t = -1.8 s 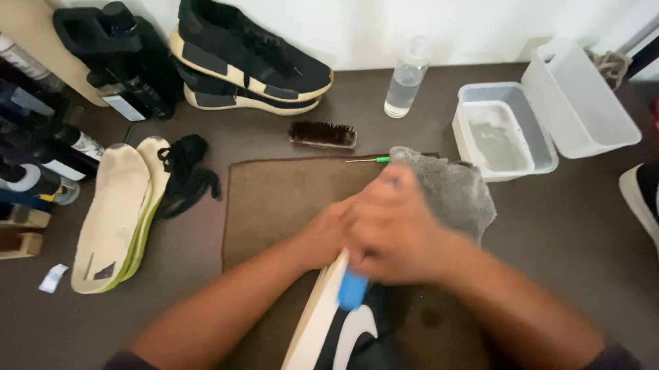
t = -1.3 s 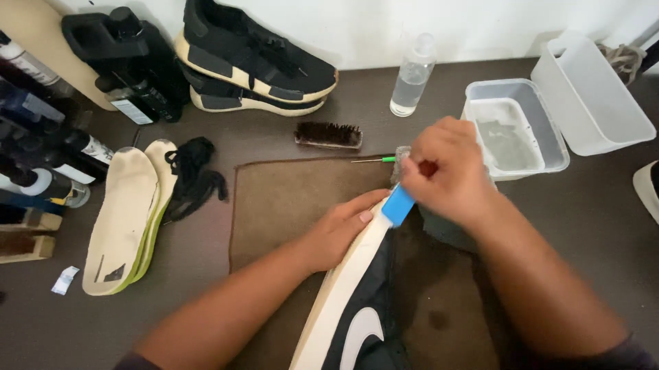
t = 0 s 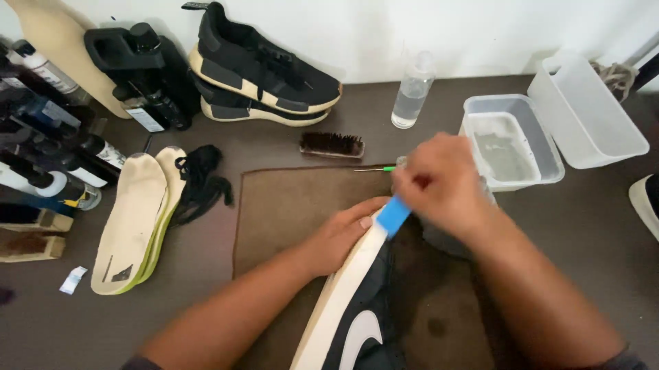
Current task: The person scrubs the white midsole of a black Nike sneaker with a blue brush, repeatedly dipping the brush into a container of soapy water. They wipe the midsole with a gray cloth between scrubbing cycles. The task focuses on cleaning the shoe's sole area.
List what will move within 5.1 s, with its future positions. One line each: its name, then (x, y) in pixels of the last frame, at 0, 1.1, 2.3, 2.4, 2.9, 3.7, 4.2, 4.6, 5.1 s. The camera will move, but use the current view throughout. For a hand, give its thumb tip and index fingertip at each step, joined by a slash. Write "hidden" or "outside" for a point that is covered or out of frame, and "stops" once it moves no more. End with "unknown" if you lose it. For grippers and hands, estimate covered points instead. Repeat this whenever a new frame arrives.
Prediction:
blue scrub brush with red handle: (394, 214) (386, 235) (374, 261) (398, 216) (361, 281) (396, 224) (376, 254) (365, 274) (403, 208)
black Nike sneaker with white midsole: (352, 303) (350, 304) (349, 312) (349, 309) (349, 314) (351, 306) (347, 310) (347, 317) (349, 310)
left hand: (368, 214)/(391, 201) (369, 217)/(391, 202) (371, 216)/(392, 208) (370, 216)/(392, 203) (366, 216)/(392, 203) (373, 214)/(393, 201) (371, 216)/(394, 208) (360, 216)/(383, 219) (371, 215)/(395, 206)
right hand: (396, 170)/(417, 190) (388, 184)/(406, 202) (354, 221)/(374, 235) (405, 174)/(423, 189) (351, 229)/(373, 239) (400, 179)/(418, 193) (390, 187)/(411, 201) (360, 218)/(379, 231) (413, 161)/(430, 182)

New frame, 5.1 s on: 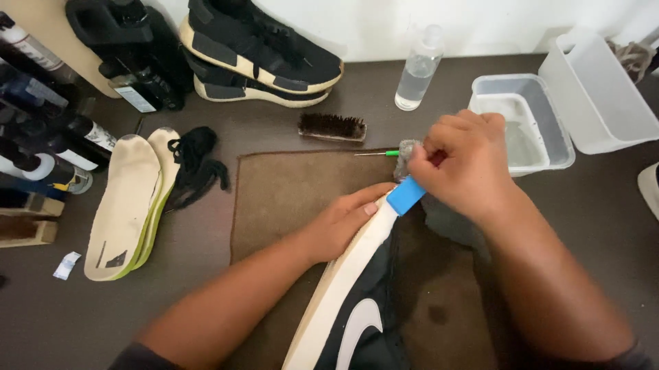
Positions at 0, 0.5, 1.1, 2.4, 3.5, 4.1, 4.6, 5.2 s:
blue scrub brush with red handle: (408, 193) (369, 251) (399, 205) (358, 284) (389, 236) (361, 263) (401, 197) (369, 257)
black Nike sneaker with white midsole: (350, 296) (347, 300) (350, 293) (344, 311) (349, 294) (345, 303) (352, 290) (345, 297)
left hand: (373, 200)/(398, 190) (370, 202)/(393, 203) (375, 197)/(396, 185) (374, 203)/(398, 192) (367, 202)/(394, 188) (361, 201)/(386, 199) (372, 199)/(397, 187) (367, 198)/(392, 192)
right hand: (419, 143)/(436, 166) (391, 173)/(411, 189) (402, 154)/(425, 175) (347, 225)/(370, 240) (382, 175)/(407, 192) (348, 202)/(377, 217) (402, 152)/(419, 167) (353, 200)/(386, 213)

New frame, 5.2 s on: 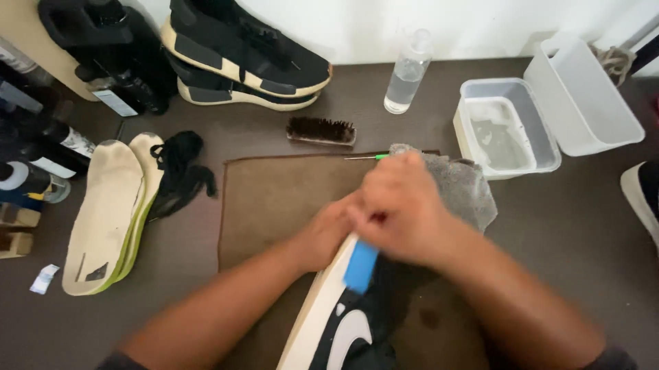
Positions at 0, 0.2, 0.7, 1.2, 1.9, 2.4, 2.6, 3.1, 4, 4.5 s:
blue scrub brush with red handle: (361, 265) (395, 209) (370, 262) (400, 199) (392, 214) (378, 238) (395, 211) (365, 267) (391, 210) (388, 219)
left hand: (358, 205)/(383, 197) (363, 210)/(388, 193) (358, 210)/(380, 214) (362, 212)/(388, 201) (361, 213)/(385, 198) (364, 215)/(388, 200) (363, 213)/(386, 194) (354, 211)/(381, 210) (362, 212)/(388, 199) (363, 212)/(388, 194)
right hand: (344, 207)/(378, 220) (398, 156)/(417, 170) (348, 203)/(375, 216) (401, 154)/(422, 170) (396, 160)/(418, 184) (381, 176)/(398, 195) (401, 159)/(422, 181) (362, 208)/(372, 225) (386, 167)/(402, 184) (384, 170)/(401, 184)

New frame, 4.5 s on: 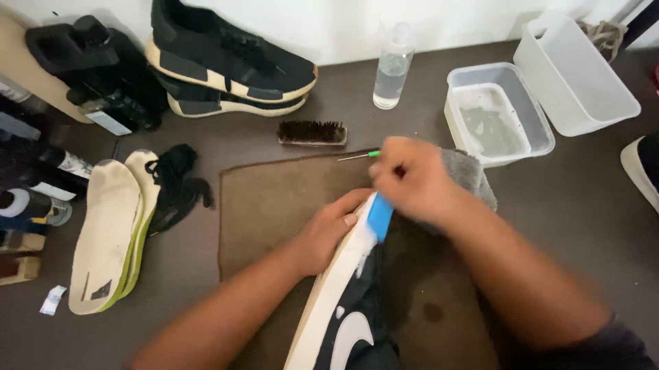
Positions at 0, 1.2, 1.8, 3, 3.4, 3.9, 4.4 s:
blue scrub brush with red handle: (380, 216) (365, 264) (382, 227) (350, 289) (361, 270) (395, 199) (372, 247)
black Nike sneaker with white midsole: (342, 298) (340, 309) (343, 304) (340, 315) (343, 310) stops
left hand: (354, 211)/(380, 192) (354, 210)/(379, 196) (357, 214)/(382, 198) (353, 215)/(378, 210) (355, 215)/(375, 215) (361, 216)/(384, 201) (364, 216)/(385, 198)
right hand: (373, 168)/(391, 181) (352, 203)/(386, 217) (384, 171)/(407, 190) (341, 222)/(368, 240) (349, 212)/(370, 226) (400, 151)/(423, 167) (368, 188)/(390, 205)

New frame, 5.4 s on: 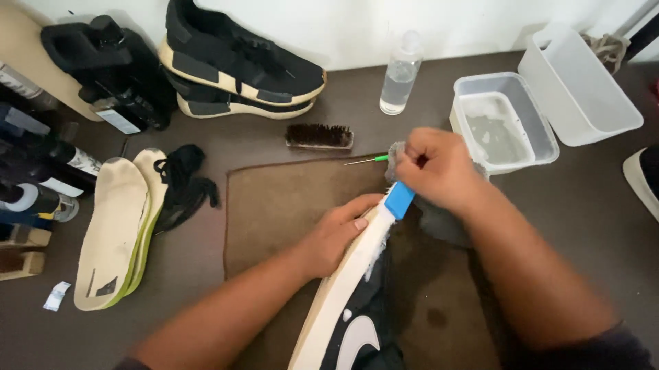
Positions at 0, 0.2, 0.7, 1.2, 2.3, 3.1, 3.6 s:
blue scrub brush with red handle: (401, 198) (371, 268) (401, 208) (375, 256) (346, 181) (348, 196) (348, 196)
gray cloth: (443, 221) (443, 221) (443, 221) (443, 221) (443, 221) (471, 209) (417, 224)
left hand: (364, 215)/(389, 200) (361, 217)/(384, 204) (364, 217)/(390, 205) (369, 215)/(391, 206) (363, 212)/(389, 195) (364, 215)/(390, 202) (366, 216)/(384, 216)
right hand: (399, 158)/(420, 171) (350, 212)/(386, 222) (406, 158)/(428, 177) (371, 195)/(393, 214) (382, 176)/(377, 168) (484, 190)/(496, 151) (418, 212)/(419, 170)

